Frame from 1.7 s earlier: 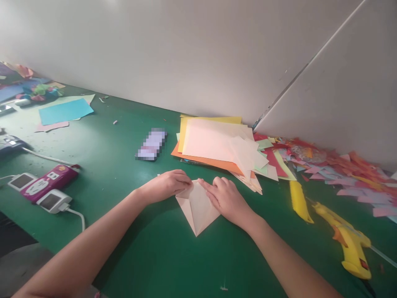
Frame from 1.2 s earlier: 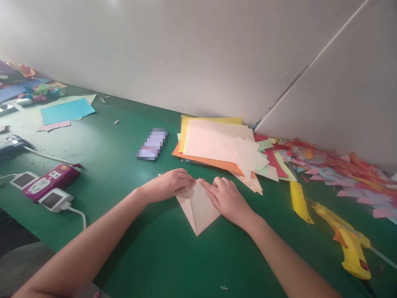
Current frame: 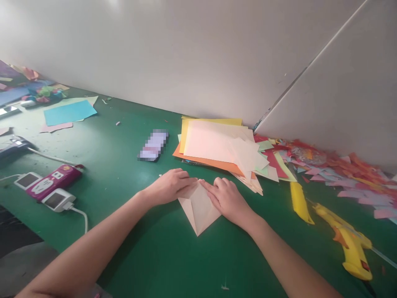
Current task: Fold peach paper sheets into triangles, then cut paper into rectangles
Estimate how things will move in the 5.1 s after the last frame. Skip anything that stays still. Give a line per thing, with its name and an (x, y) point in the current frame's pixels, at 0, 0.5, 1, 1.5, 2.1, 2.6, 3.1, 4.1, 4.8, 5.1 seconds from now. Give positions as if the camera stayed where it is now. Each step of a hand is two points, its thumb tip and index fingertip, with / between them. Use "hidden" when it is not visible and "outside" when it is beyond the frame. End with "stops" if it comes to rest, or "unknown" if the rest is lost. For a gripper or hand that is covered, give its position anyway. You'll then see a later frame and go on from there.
folded peach paper: (199, 206) (199, 206) (199, 206) (200, 206) (201, 207) (204, 210) (207, 191) (203, 191) stops
left hand: (191, 186)/(197, 182) (194, 186)/(194, 186) (188, 185)/(184, 184) (196, 199)/(196, 195) (200, 197)/(197, 184) (197, 194)/(196, 187) (194, 183)/(193, 186) (194, 199)/(191, 202) (191, 192)/(188, 189) (188, 191)/(185, 193)
right hand: (208, 191)/(199, 180) (208, 192)/(203, 178) (208, 192)/(202, 177) (208, 192)/(203, 178) (209, 192)/(205, 180) (208, 199)/(208, 186) (223, 185)/(220, 188) (218, 205)/(212, 205) (218, 192)/(210, 191) (219, 194)/(207, 188)

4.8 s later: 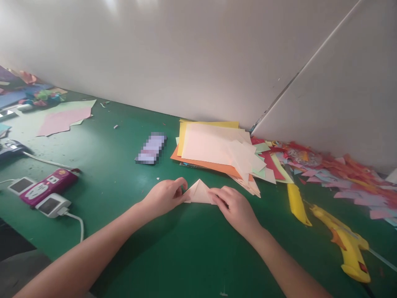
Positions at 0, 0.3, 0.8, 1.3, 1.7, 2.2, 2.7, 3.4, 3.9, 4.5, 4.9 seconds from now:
left hand: (189, 195)/(186, 193) (186, 194)/(183, 196) (180, 195)/(181, 198) (180, 195)/(182, 198) (176, 197)/(182, 200) (192, 201)/(192, 190) (189, 192)/(195, 191) (183, 196)/(203, 190) (187, 196)/(203, 190) (182, 200)/(178, 196) (180, 200)/(178, 197)
right hand: (216, 195)/(208, 194) (217, 197)/(205, 191) (216, 197)/(206, 191) (216, 196)/(206, 192) (216, 196)/(206, 191) (216, 196)/(206, 191) (215, 195)/(205, 190) (218, 195)/(211, 191) (225, 191)/(222, 192) (215, 201)/(198, 198) (214, 202)/(197, 197)

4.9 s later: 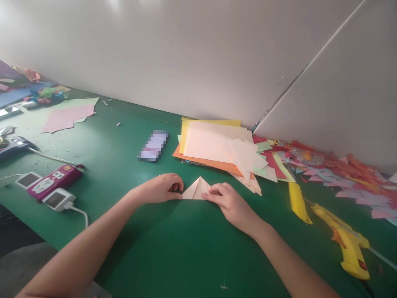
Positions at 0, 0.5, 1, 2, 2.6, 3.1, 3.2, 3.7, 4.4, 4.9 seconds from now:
left hand: (182, 196)/(180, 193) (179, 193)/(187, 196) (194, 187)/(193, 190) (193, 186)/(197, 182) (192, 186)/(195, 188) (192, 188)/(194, 194) (193, 188)/(193, 194) (196, 184)/(196, 187) (194, 188)/(193, 194) (195, 189)/(192, 197)
right hand: (215, 199)/(199, 193) (215, 199)/(199, 195) (212, 190)/(206, 180) (212, 190)/(206, 183) (213, 188)/(209, 191) (212, 193)/(205, 194) (212, 193)/(205, 194) (210, 188)/(206, 188) (212, 192)/(206, 194) (211, 193)/(207, 195)

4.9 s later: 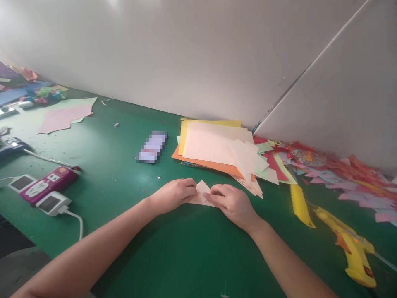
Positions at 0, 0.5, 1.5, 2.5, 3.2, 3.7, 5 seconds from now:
left hand: (194, 193)/(191, 201) (195, 194)/(192, 200) (187, 211)/(195, 209) (185, 208)/(201, 206) (184, 209)/(205, 205) (187, 206)/(202, 207) (249, 189)/(261, 194)
right hand: (211, 197)/(207, 198) (211, 197)/(206, 199) (211, 198)/(207, 199) (217, 199)/(203, 196) (210, 198)/(189, 188) (232, 202)/(211, 193) (210, 213)/(202, 203)

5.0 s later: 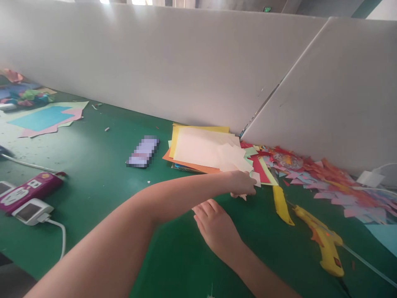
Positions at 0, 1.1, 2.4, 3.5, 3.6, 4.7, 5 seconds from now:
folded peach paper: hidden (218, 186) (234, 189) (239, 193) stops
peach paper square with diagonal crease: hidden hidden hidden (232, 159) (233, 160) (185, 222) (190, 219)
left hand: (235, 191)/(245, 195) (238, 170)/(254, 175) (218, 183)/(223, 184) (237, 182)/(239, 180) (239, 183)/(239, 183) (180, 180)/(179, 180) (179, 182)/(178, 182)
right hand: (198, 215)/(190, 206) (219, 196)/(216, 187) (211, 206)/(219, 191) (209, 201)/(205, 203) (209, 201)/(205, 202) (216, 194)/(218, 178) (232, 184)/(241, 166)

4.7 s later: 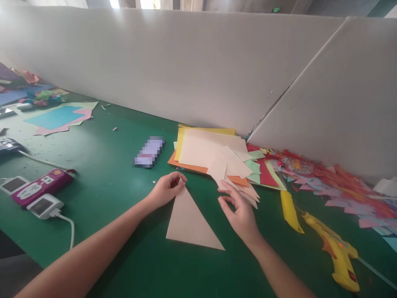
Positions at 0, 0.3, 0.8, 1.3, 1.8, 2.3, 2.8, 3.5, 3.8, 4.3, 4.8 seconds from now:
peach paper square with diagonal crease: (191, 223) (196, 220) (199, 215) (197, 212) (191, 210) (190, 218) (206, 203) (195, 210) (193, 208) (194, 218) (196, 219)
left hand: (186, 181)/(185, 181) (185, 183)/(184, 183) (185, 185)/(186, 185) (184, 181)/(185, 179) (184, 176)/(188, 176) (182, 173)/(190, 183) (188, 194)/(194, 180) (186, 188)/(185, 174) (185, 187)/(183, 174) (186, 193)/(189, 192) (195, 198)/(192, 214)
right hand: (222, 197)/(224, 181) (239, 187)/(249, 170) (237, 188)/(236, 181) (215, 212)/(209, 198) (195, 229)/(203, 189) (205, 215)/(203, 209) (221, 197)/(222, 202) (222, 206)/(210, 201) (221, 209)/(203, 205) (211, 226)/(192, 226) (211, 208)/(216, 215)

